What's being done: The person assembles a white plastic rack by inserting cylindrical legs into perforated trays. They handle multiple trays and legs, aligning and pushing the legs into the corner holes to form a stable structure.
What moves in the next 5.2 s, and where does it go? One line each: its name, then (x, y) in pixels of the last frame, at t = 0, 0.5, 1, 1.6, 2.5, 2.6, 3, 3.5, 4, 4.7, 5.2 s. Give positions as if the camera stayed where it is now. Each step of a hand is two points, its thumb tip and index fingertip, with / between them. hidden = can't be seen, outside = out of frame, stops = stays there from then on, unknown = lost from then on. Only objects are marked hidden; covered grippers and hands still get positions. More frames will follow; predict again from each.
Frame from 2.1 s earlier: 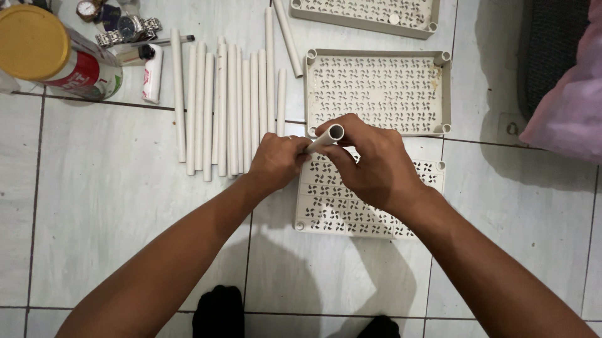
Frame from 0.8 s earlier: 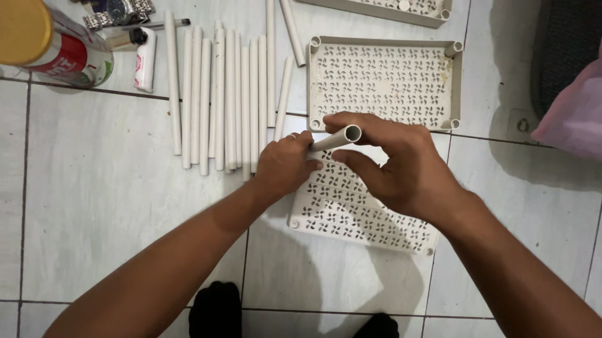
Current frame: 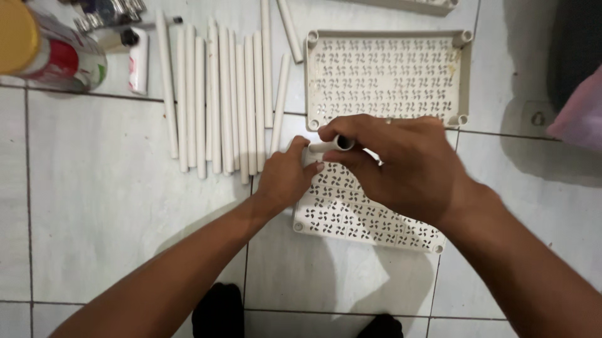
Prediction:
white perforated plastic tray: (371, 197) (378, 198) (384, 194) (383, 193) (382, 192) (382, 192) (384, 194) (383, 192) (383, 192) (379, 185) (376, 187)
white plastic tube leg: (326, 146) (319, 155) (341, 156) (331, 130) (341, 121) (350, 142) (345, 128) (335, 153) (334, 153) (328, 137) (328, 137)
white plastic tube leg: (280, 103) (280, 103) (280, 103) (280, 103) (280, 103) (280, 103) (280, 103) (280, 103) (280, 103) (280, 103) (272, 112)
left hand: (322, 165)/(306, 144) (330, 162)/(314, 115) (382, 179)/(342, 187) (372, 139)/(329, 153) (395, 125)/(373, 158) (401, 126)/(370, 157) (380, 132)/(350, 147) (375, 154)/(341, 168) (368, 148)/(343, 165) (285, 165)/(271, 160) (279, 167)/(269, 169)
right hand: (327, 155)/(327, 134) (335, 191)/(354, 135) (337, 196)/(346, 140) (336, 189)/(349, 149) (338, 193)/(346, 157) (334, 190)/(345, 150) (339, 191)/(348, 155) (338, 188)/(350, 150) (337, 187)/(348, 148) (332, 178)/(348, 132) (331, 184)/(342, 142)

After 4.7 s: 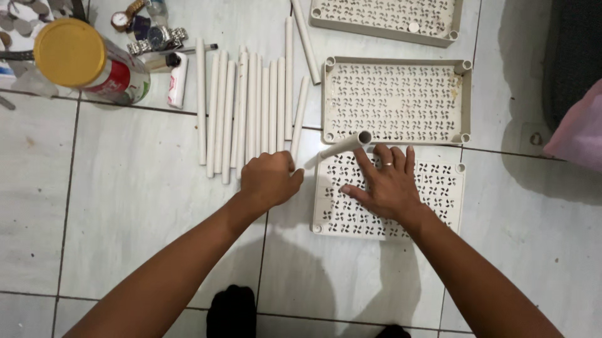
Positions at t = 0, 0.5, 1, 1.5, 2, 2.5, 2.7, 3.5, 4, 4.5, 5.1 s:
white perforated plastic tray: (388, 197) (385, 199) (384, 219) (379, 216) (385, 199) (387, 200) (382, 207) (395, 194) (396, 193) (395, 192) (392, 198)
white plastic tube leg: (298, 122) (292, 127) (281, 97) (394, 252) (358, 254) (345, 257) (333, 262) (359, 250) (358, 242) (358, 238) (350, 235)
left hand: (300, 177)/(288, 173) (294, 180)/(285, 181) (292, 190)/(284, 185) (332, 249)/(329, 234) (311, 224)/(327, 211) (308, 224)/(327, 214) (313, 235)/(329, 218) (408, 310)/(353, 307) (404, 289)/(366, 297) (413, 283)/(371, 292) (403, 284)/(363, 279)
right hand: (343, 190)/(358, 149) (342, 196)/(353, 157) (384, 167)/(394, 126) (437, 257)/(421, 218) (372, 260)/(370, 239) (343, 269)/(343, 248) (331, 281)/(330, 258) (367, 231)/(373, 173) (368, 230)/(374, 172) (368, 230)/(374, 172) (361, 230)/(374, 176)

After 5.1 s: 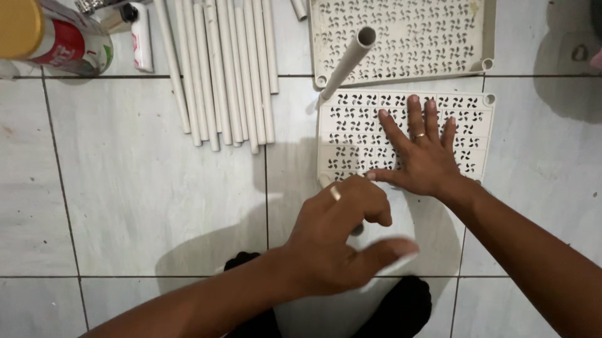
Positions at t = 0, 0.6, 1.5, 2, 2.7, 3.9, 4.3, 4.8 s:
white perforated plastic tray: (404, 140) (403, 141) (403, 140) (406, 139) (406, 130) (398, 125) (392, 130) (402, 121)
white plastic tube leg: (345, 67) (345, 67) (345, 67) (345, 67) (345, 67) (345, 67) (335, 78) (325, 79)
white plastic tube leg: (342, 207) (342, 210) (343, 208) (354, 225) (341, 208) stops
left hand: (416, 257)/(366, 250) (391, 238)/(347, 241) (395, 239)/(347, 243) (410, 243)/(369, 256) (325, 204)/(346, 157) (313, 141)/(317, 97) (324, 107)/(319, 76) (322, 104)/(320, 84)
right hand: (370, 180)/(382, 115) (370, 179)/(383, 114) (370, 179)/(383, 114) (372, 181)/(384, 116) (348, 257)/(328, 183) (379, 168)/(384, 89) (306, 67)/(323, 97) (300, 67)/(294, 80)

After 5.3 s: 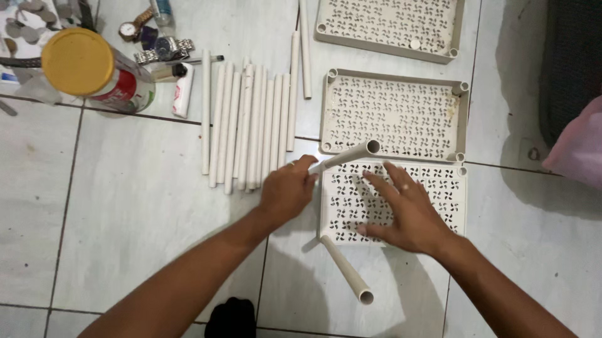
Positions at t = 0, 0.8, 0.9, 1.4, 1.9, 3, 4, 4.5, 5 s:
white perforated plastic tray: (393, 204) (393, 208) (392, 209) (417, 249) (417, 249) (337, 190) (339, 202) (332, 201) (328, 201)
white plastic tube leg: (283, 123) (288, 124) (282, 126) (375, 83) outside (557, 181) (491, 174) (483, 180) (469, 175)
left hand: (315, 177)/(314, 160) (282, 180)/(278, 183) (281, 179)/(270, 181) (345, 197)/(308, 197) (424, 256)/(380, 236) (260, 240)/(271, 183) (321, 250)/(349, 215) (328, 253)/(352, 210) (412, 192)/(410, 165)
right hand: (358, 233)/(365, 171) (367, 259)/(362, 196) (366, 263)/(361, 198) (479, 181)/(468, 133) outside (502, 186)/(504, 176) (457, 176)/(460, 167) (450, 181)/(453, 171) (438, 179)/(442, 164)

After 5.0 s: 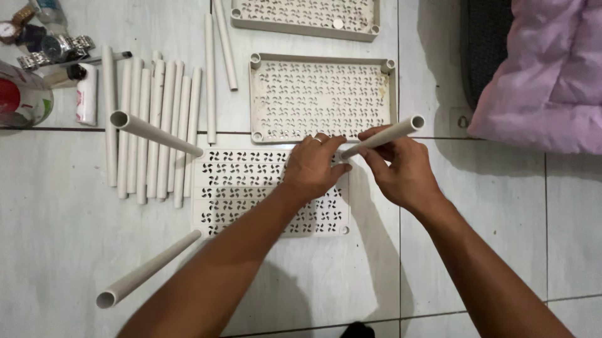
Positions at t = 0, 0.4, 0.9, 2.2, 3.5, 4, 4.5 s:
white plastic tube leg: (380, 139) (387, 130) (388, 132) (389, 151) (377, 162) (384, 157) (375, 158)
left hand: (348, 169)/(343, 142) (344, 167)/(344, 140) (343, 173)/(344, 145) (354, 201)/(334, 152) (353, 204)/(334, 154) (352, 206)/(335, 154) (348, 206)/(335, 152)
right hand: (360, 150)/(363, 135) (388, 115)/(388, 133) (393, 122)/(386, 131) (382, 141)/(380, 167) (360, 141)/(366, 171) (363, 147)/(381, 174) (351, 144)/(359, 167)

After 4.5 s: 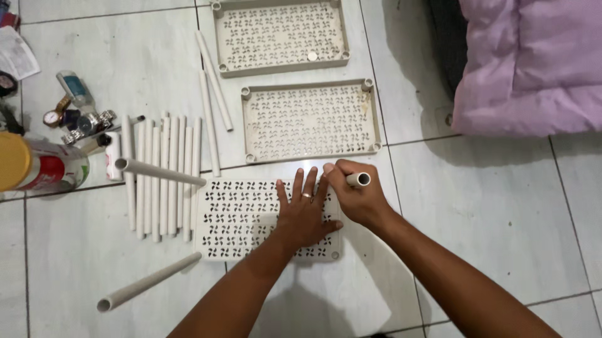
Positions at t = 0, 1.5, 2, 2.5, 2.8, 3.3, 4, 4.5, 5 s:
white perforated plastic tray: (268, 220) (276, 201) (270, 197) (268, 204) (268, 204) (271, 208) (271, 206) (262, 213) (253, 217)
white plastic tube leg: (348, 179) (346, 144) stops
white plastic tube leg: (214, 81) (182, 69) (172, 81) (282, 196) (348, 228) (379, 237) (372, 237) (364, 247) (365, 242)
left hand: (341, 226)/(323, 175) (276, 246)/(276, 212) (275, 247)/(275, 208) (261, 198)/(257, 164) (300, 226)/(303, 214) (320, 244)/(332, 203) (308, 237)/(327, 207) (345, 247)/(354, 212) (363, 240)/(359, 240)
right hand: (327, 168)/(339, 188) (224, 122)/(220, 118) (221, 115)/(218, 109) (341, 223)/(334, 209) (406, 222)/(396, 207) (372, 233)/(376, 221) (370, 242)/(370, 231) (360, 252)/(359, 239) (354, 291)/(335, 203)

